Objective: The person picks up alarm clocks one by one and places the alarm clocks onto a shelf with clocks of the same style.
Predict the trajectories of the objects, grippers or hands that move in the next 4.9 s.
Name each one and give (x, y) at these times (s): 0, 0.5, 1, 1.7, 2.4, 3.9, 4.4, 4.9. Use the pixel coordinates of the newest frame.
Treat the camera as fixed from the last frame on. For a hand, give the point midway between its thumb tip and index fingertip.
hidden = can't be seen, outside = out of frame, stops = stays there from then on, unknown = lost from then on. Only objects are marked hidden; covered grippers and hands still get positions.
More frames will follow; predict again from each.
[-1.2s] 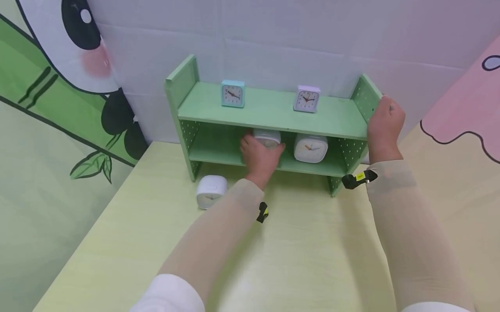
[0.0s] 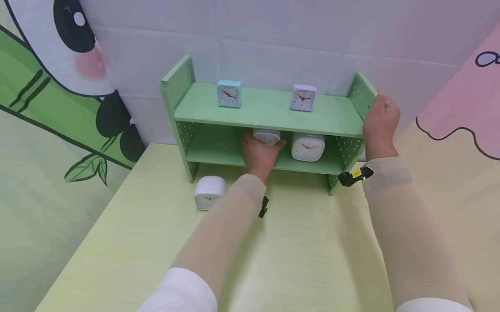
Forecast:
left hand: (261, 134) (253, 131) (238, 133) (221, 144) (204, 164) (203, 190) stops

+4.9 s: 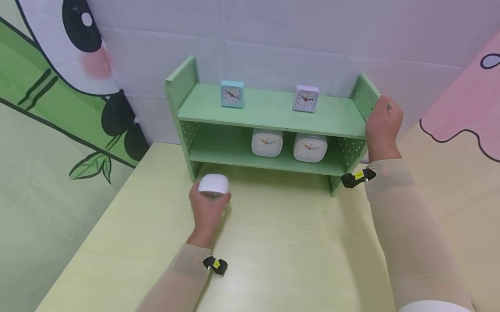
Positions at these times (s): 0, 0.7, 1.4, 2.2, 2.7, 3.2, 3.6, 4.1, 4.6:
white rounded square alarm clock: (214, 189) (212, 178) (215, 159) (217, 143) (220, 140) (223, 139) stops
left hand: (208, 187) (206, 176) (209, 158) (209, 140) (213, 135) (215, 134) stops

